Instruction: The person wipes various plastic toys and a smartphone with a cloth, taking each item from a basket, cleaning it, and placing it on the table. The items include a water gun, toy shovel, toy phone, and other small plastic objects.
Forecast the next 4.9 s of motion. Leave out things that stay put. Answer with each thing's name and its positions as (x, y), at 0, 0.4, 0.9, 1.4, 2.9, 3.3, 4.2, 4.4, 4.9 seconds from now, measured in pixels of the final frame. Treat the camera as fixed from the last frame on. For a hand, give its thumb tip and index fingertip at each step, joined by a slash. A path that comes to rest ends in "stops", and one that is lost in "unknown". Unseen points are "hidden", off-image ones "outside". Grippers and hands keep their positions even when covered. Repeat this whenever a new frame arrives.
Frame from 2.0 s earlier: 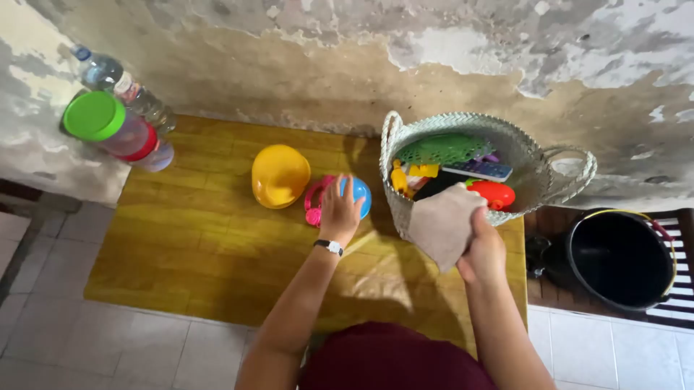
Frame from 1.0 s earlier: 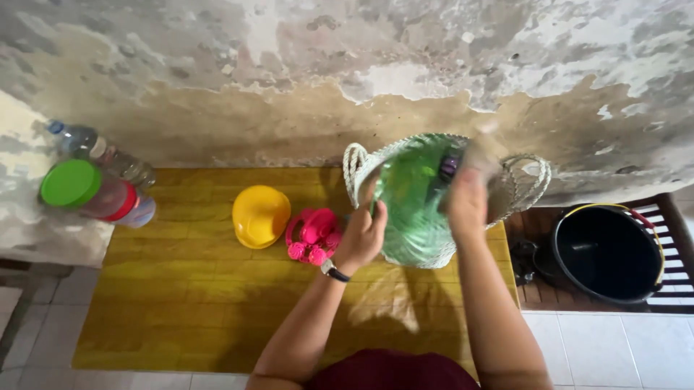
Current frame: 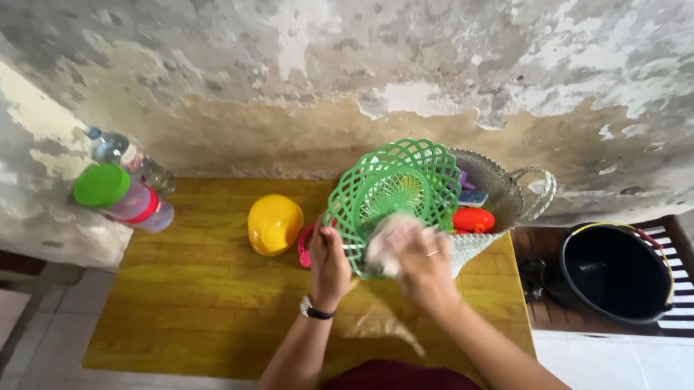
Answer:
beige cleaning cloth: (393, 241) (494, 225) (408, 308) (369, 255) (399, 252) (446, 231) (411, 225) (410, 230) (407, 246)
green lattice plastic basket: (394, 206) (407, 223) (383, 241) (415, 256) (296, 223) (325, 214) (334, 208) stops
yellow toy trowel: (406, 195) (406, 195) (406, 195) (406, 195) (406, 195) (406, 195) (407, 193) (405, 196) (381, 200)
left hand: (324, 225)/(335, 203) (329, 227)/(338, 209) (352, 237)/(340, 228) (381, 275)/(377, 250) (285, 265)/(277, 253) (334, 245)/(330, 223) (387, 252)/(393, 244) (415, 250)/(422, 244) (386, 193)/(367, 177)
right hand: (402, 264)/(388, 241) (466, 223)/(472, 211) (410, 316)/(399, 300) (370, 301)/(351, 258) (425, 230)/(422, 239) (475, 216)/(462, 222) (414, 195)/(428, 200) (405, 198)/(419, 204) (401, 253)/(407, 237)

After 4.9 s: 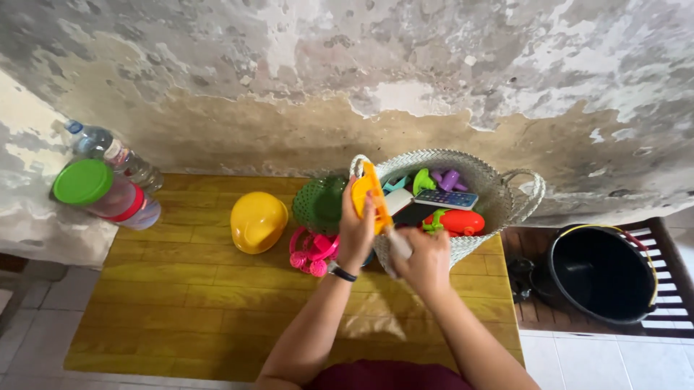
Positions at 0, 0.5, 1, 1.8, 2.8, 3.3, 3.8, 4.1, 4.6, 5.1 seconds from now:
beige cleaning cloth: (397, 245) (383, 238) (421, 207) (430, 276) (408, 271) (375, 261) (397, 304) (411, 237) (377, 309) (420, 261)
yellow toy trowel: (371, 198) (375, 237) (399, 277) (399, 262) (364, 268) (373, 226) (336, 265) (375, 284) (321, 264) (319, 247)
left hand: (376, 192)/(357, 175) (391, 247)/(382, 216) (402, 251)/(403, 227) (361, 242)/(354, 208) (322, 248)/(354, 208) (366, 249)/(370, 214) (271, 266)/(293, 212) (328, 259)/(357, 214) (260, 265)/(284, 206) (289, 223)/(289, 213)
right hand: (391, 252)/(397, 235) (377, 260)/(368, 226) (413, 226)/(417, 191) (405, 262)/(403, 258) (416, 282)/(413, 300) (367, 303)/(361, 245) (418, 277)/(402, 272) (415, 270)/(408, 262) (380, 315)/(369, 304) (436, 254)/(428, 255)

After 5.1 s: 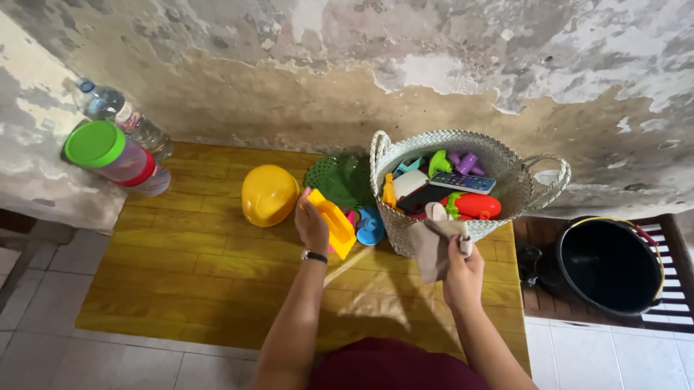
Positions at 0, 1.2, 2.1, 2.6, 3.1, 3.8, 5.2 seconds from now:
beige cleaning cloth: (437, 243) (448, 199) (445, 244) (409, 244) (394, 201) (411, 284) (431, 227)
yellow toy trowel: (332, 223) (359, 182) stops
black phone case: (421, 197) (417, 204) (384, 215) (383, 206) (392, 274) (348, 220) (370, 253)
red plastic funnel: (448, 228) (448, 228) (448, 228) (448, 228) (448, 228) (448, 228) (417, 202)
left hand: (303, 197)/(302, 187) (401, 197)/(397, 170) (351, 186)/(377, 175) (400, 215)/(372, 182) (373, 206)/(405, 194) (314, 198)/(332, 179) (397, 203)/(392, 179)
right hand: (454, 237)/(445, 238) (433, 190)/(439, 199) (462, 246)/(461, 241) (400, 262)/(408, 230) (390, 225)/(389, 198) (426, 269)/(426, 278) (425, 229)/(421, 215)

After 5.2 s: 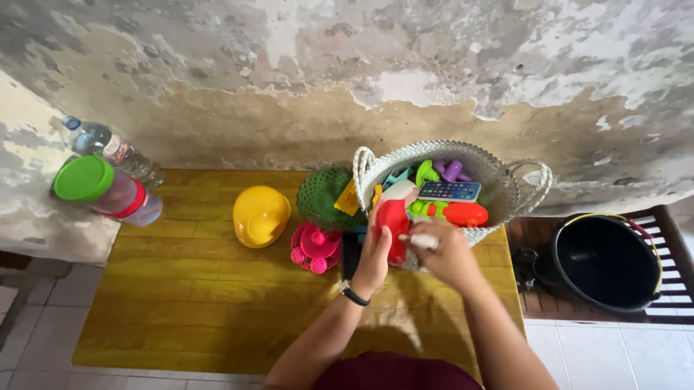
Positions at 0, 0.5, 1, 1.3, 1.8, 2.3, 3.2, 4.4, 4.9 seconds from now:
beige cleaning cloth: (421, 242) (402, 233) (405, 231) (393, 264) (414, 254) (404, 264) (398, 275) (442, 227) (433, 210)
red plastic funnel: (393, 227) (388, 258) (385, 256) (370, 227) (375, 231) (359, 242) (369, 257) (341, 205) (341, 205)
left hand: (383, 222)/(378, 196) (363, 235)/(402, 239) (373, 267)/(405, 240) (337, 225)/(366, 234) (342, 225)/(355, 211) (337, 223)/(355, 206) (362, 295)/(366, 244) (323, 219)/(320, 222) (375, 240)/(374, 230)
right hand: (415, 244)/(409, 230) (402, 262)/(390, 233) (397, 261)/(391, 233) (393, 300)/(378, 280) (388, 263)/(404, 231) (389, 287)/(389, 265) (402, 248)/(384, 267) (454, 215)/(448, 219) (410, 195)/(409, 199)

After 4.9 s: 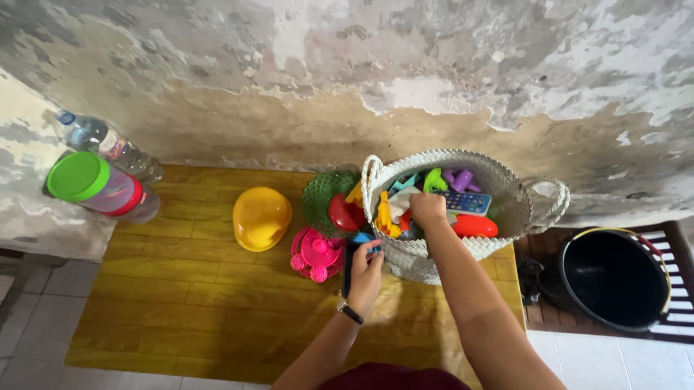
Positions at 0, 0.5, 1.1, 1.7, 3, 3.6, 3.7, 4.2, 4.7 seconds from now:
beige cleaning cloth: (443, 227) (433, 208) (486, 193) (445, 204) (451, 231) (440, 303) (433, 305) (421, 278) (417, 244)
white plastic container: (403, 200) (413, 181) (427, 179) (418, 193) (415, 243) (434, 253) (422, 269) (403, 230) (389, 252)
left hand: (380, 251)/(379, 240) (401, 200)/(393, 182) (432, 187)/(425, 156) (421, 204)/(423, 190) (386, 216)/(415, 206) (402, 253)/(415, 202) (395, 260)/(421, 191) (393, 214)/(387, 188) (398, 226)/(414, 204)
right hand: (416, 201)/(415, 205) (431, 193)/(424, 187) (479, 195)/(488, 181) (417, 233)/(424, 206) (450, 258)/(437, 232) (480, 254)/(452, 277) (451, 257)/(450, 279) (421, 312)/(420, 266) (424, 282)/(413, 237)

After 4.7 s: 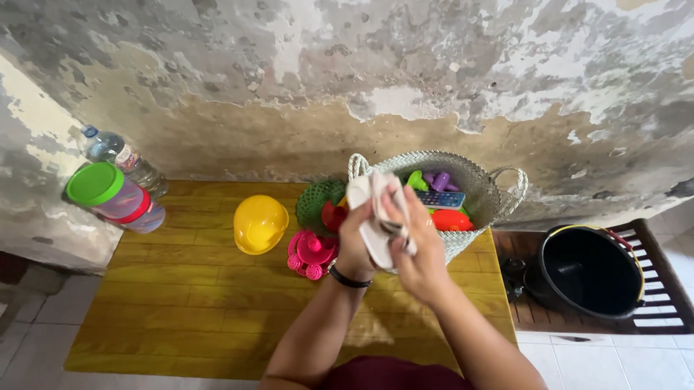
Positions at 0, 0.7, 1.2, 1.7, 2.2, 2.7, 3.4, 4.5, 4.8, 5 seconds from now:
beige cleaning cloth: (390, 206) (420, 253) (405, 224) (426, 272) (451, 248) (460, 209) (462, 209) (374, 267) (430, 221) (390, 233)
white plastic container: (370, 220) (391, 219) (362, 227) (391, 253) (326, 232) stops
toy smartphone with blue screen: (439, 198) (439, 198) (439, 198) (439, 198) (439, 198) (439, 198) hidden (366, 217) (386, 255) (391, 259)
left hand: (376, 199)/(390, 184) (373, 194)/(374, 182) (342, 219)/(342, 188) (384, 262)/(380, 221) (316, 226)/(305, 217) (328, 224)/(301, 211) (370, 229)/(371, 217) (340, 216)/(369, 187) (353, 222)/(386, 196) (371, 216)/(397, 198)
right hand: (397, 236)/(387, 201) (436, 232)/(420, 252) (411, 259)/(406, 239) (446, 240)/(421, 276) (501, 226)/(467, 215) (463, 198)/(468, 200) (429, 196)/(430, 196) (376, 275)/(372, 243) (408, 225)/(412, 217) (379, 247)/(380, 223)

